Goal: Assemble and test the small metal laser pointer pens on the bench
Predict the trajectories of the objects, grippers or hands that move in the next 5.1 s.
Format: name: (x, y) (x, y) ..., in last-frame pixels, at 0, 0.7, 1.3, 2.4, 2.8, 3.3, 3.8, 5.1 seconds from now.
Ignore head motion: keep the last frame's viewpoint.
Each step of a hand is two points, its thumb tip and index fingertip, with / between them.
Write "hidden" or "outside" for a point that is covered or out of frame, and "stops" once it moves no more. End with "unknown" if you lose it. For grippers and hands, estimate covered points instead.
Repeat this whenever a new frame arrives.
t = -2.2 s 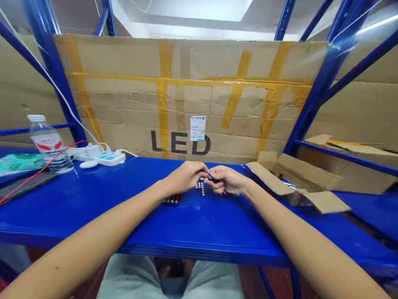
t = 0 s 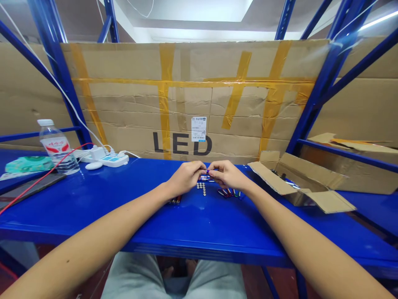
left hand: (204, 170)/(205, 173) (204, 166)/(207, 164) (203, 164)/(205, 164) (203, 172)/(204, 175) stops
right hand: (207, 172)/(210, 176) (206, 165)/(209, 169) (209, 170)/(209, 166) (210, 170)/(203, 173) (210, 172)/(202, 175) (208, 175)/(209, 182) (206, 179)/(210, 173) (207, 174)/(213, 178)

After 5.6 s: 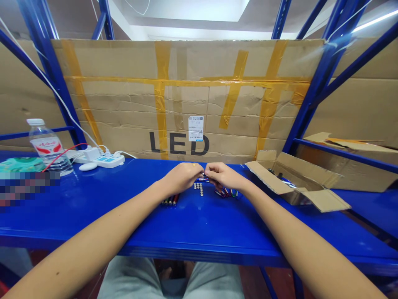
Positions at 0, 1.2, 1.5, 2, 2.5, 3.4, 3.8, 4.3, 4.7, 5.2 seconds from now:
blue metal laser pointer pen: (205, 174) (207, 171) (205, 172) (205, 172) (204, 176) (206, 177) (208, 175) (208, 176) (208, 180) (212, 182)
left hand: (199, 172)/(201, 175) (199, 172)/(199, 175) (199, 172)/(200, 176) (199, 173)/(201, 177) (201, 175)/(200, 181) (201, 175)/(199, 182) (196, 171)/(195, 179) (200, 175)/(198, 180) (205, 180)/(199, 184) (206, 180)/(202, 185)
right hand: (202, 172)/(210, 177) (205, 173)/(205, 173) (205, 173)/(202, 174) (204, 174)/(201, 176) (204, 177)/(201, 181) (205, 178)/(207, 185) (203, 183)/(203, 175) (204, 179)/(206, 180) (206, 182)/(212, 183) (208, 181)/(209, 186)

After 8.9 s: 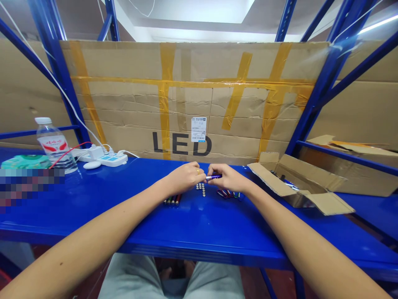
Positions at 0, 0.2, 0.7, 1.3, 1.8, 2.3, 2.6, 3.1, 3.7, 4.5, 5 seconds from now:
blue metal laser pointer pen: (213, 177) (214, 177) (209, 180) (214, 182) (215, 180) (215, 178) (214, 178) (210, 170) (208, 167) stops
left hand: (204, 177)/(201, 181) (204, 177)/(201, 181) (206, 179)/(201, 183) (206, 180)/(201, 186) (206, 177)/(202, 181) (208, 179)/(202, 180) (205, 176)/(203, 179) (203, 169)/(206, 170) stops
right hand: (207, 181)/(211, 179) (207, 182)/(211, 180) (206, 181)/(211, 186) (207, 177)/(212, 187) (207, 175)/(213, 184) (207, 172)/(213, 184) (207, 171)/(209, 183) (209, 177)/(212, 171) (210, 171)/(206, 167) (212, 167)/(207, 169) (211, 168)/(208, 171)

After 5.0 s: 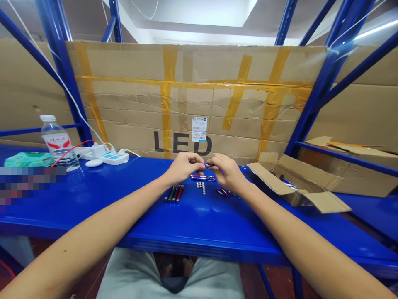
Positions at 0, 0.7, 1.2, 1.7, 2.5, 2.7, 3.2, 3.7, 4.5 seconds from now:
right hand: (211, 166)/(208, 169) (209, 170)/(212, 173) (209, 169)/(217, 172) (210, 171)/(212, 169) (208, 169)/(216, 174) (208, 169)/(214, 174) (209, 168)/(211, 174) (206, 171)/(212, 176) (213, 166)/(212, 168)

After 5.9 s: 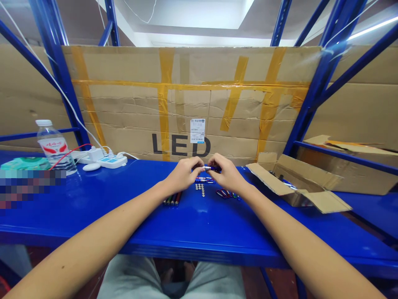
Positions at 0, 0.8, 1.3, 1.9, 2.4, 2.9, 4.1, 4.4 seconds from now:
left hand: (204, 168)/(204, 170) (202, 169)/(204, 171) (203, 170)/(206, 172) (202, 169)/(205, 172) (203, 169)/(205, 172) (204, 168)/(206, 170) (210, 183)/(209, 165) (207, 177)/(203, 158)
right hand: (210, 169)/(211, 169) (204, 172)/(209, 173) (206, 174)/(208, 172) (206, 173)/(210, 172) (205, 171)/(211, 174) (206, 168)/(210, 171) (205, 163)/(206, 166) (221, 189)/(221, 190)

